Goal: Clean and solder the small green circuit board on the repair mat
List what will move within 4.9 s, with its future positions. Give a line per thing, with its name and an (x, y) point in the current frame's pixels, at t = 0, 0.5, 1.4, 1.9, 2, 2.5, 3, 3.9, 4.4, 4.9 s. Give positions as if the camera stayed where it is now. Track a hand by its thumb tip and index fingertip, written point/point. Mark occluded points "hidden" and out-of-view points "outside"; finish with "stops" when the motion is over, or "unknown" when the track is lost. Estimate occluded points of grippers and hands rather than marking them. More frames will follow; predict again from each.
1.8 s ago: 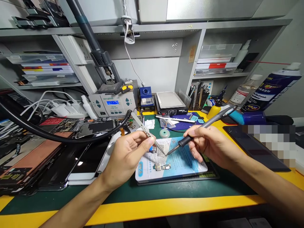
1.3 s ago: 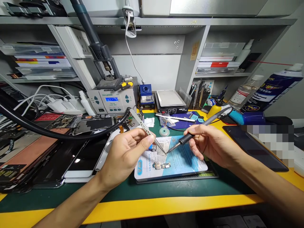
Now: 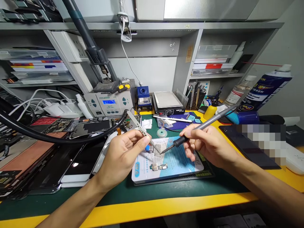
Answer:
soldering iron: (197, 130) (200, 129) (199, 130) (197, 130) (196, 130) (191, 130) (190, 130) (190, 132) (187, 132) (187, 133)

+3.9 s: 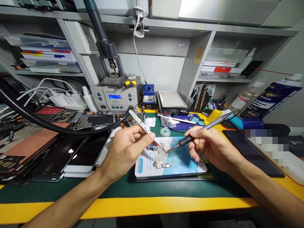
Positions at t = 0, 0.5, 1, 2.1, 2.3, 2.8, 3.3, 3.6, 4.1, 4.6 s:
metal tweezers: (147, 130) (146, 130) (146, 131) (139, 124) (122, 114) (114, 110) (109, 109) (113, 109) (106, 107) (94, 108)
soldering iron: (200, 132) (200, 130) (200, 131) (202, 129) (207, 123) (198, 112) (199, 113) (187, 102) (156, 77) (152, 88)
left hand: (157, 133)/(154, 140) (157, 133)/(154, 140) (157, 133)/(154, 141) (148, 127)/(147, 134) (132, 116)/(132, 119) (118, 107)/(121, 108) (119, 108)/(123, 110) (118, 107)/(122, 108) (107, 102)/(111, 103) (118, 109)/(117, 101)
right hand: (190, 133)/(187, 137) (188, 132)/(185, 135) (187, 132)/(185, 136) (191, 131)/(188, 135) (196, 121)/(196, 126) (194, 105)/(188, 109) (190, 106)/(185, 109) (183, 95)/(180, 98) (146, 75)/(148, 77) unknown

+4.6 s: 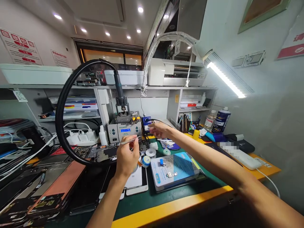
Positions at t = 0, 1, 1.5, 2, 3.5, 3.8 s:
metal tweezers: (126, 142) (208, 156) (208, 168) (211, 202) outside outside
white cleaning cloth: (154, 146) (159, 158) (162, 166) (178, 221) outside outside
left hand: (141, 140)/(138, 135) (170, 141)/(166, 137) (157, 158)/(160, 157) (167, 209)/(169, 206) outside outside

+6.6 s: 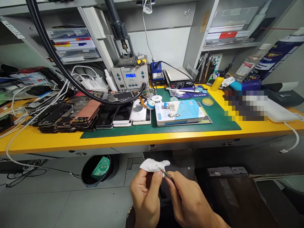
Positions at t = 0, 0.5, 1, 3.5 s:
metal tweezers: (169, 177) (174, 175) (170, 180) (183, 203)
white cleaning cloth: (154, 166) (155, 168) (163, 169) (145, 164)
left hand: (159, 170)/(160, 168) (151, 170)/(155, 166) (158, 177)/(163, 167) (135, 160)/(142, 155)
right hand: (168, 183)/(163, 190) (174, 177)/(165, 190) (166, 188)/(172, 203) (181, 192)/(195, 227)

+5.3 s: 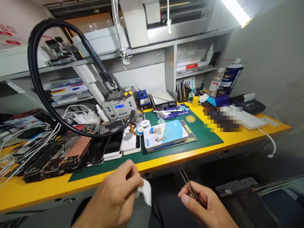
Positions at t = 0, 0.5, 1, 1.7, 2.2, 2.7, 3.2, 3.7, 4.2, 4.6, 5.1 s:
metal tweezers: (191, 188) (205, 174) (217, 161) (187, 106) hidden hidden hidden hidden hidden hidden hidden
white cleaning cloth: (145, 191) (149, 113) (152, 116) stops
round tin of yellow flux: (190, 118) (190, 118) (190, 118) (190, 118) (190, 118) (184, 112) (137, 109) (123, 106) (120, 107) (129, 109) (144, 114)
round tin lid: (128, 136) (128, 136) (128, 136) (128, 136) (128, 136) (128, 136) (128, 136) (128, 136) (126, 137) (133, 101) (146, 107)
left hand: (140, 186)/(142, 192) (154, 110)/(153, 106) (156, 113)/(155, 108) (143, 114)/(141, 112) (144, 115)/(142, 112) (145, 111)/(146, 111) (130, 101)/(138, 104) (112, 100)/(121, 100) (109, 101)/(118, 101) (121, 101)/(129, 102) (137, 105)/(145, 107)

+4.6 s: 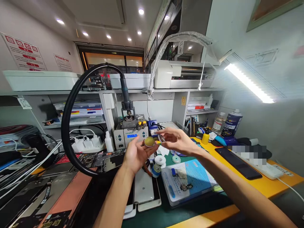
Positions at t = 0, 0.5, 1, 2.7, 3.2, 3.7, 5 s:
round tin of yellow flux: (150, 142) (167, 151) (167, 154) (171, 147) (169, 146) (172, 149) (172, 149)
round tin lid: (160, 136) (167, 142) (167, 151) (171, 146) (169, 145) (172, 147) (172, 147)
left hand: (143, 133)/(148, 134) (161, 140)/(167, 143) (165, 144)/(168, 144) (151, 139)/(149, 138) (152, 141)/(149, 138) (160, 146)/(156, 143) (184, 186)/(188, 189)
right hand: (161, 144)/(154, 134) (167, 141)/(165, 136) (167, 154)/(167, 150) (172, 150)/(171, 145) (172, 149)/(170, 143) (180, 149)/(179, 145) (191, 152)/(192, 154)

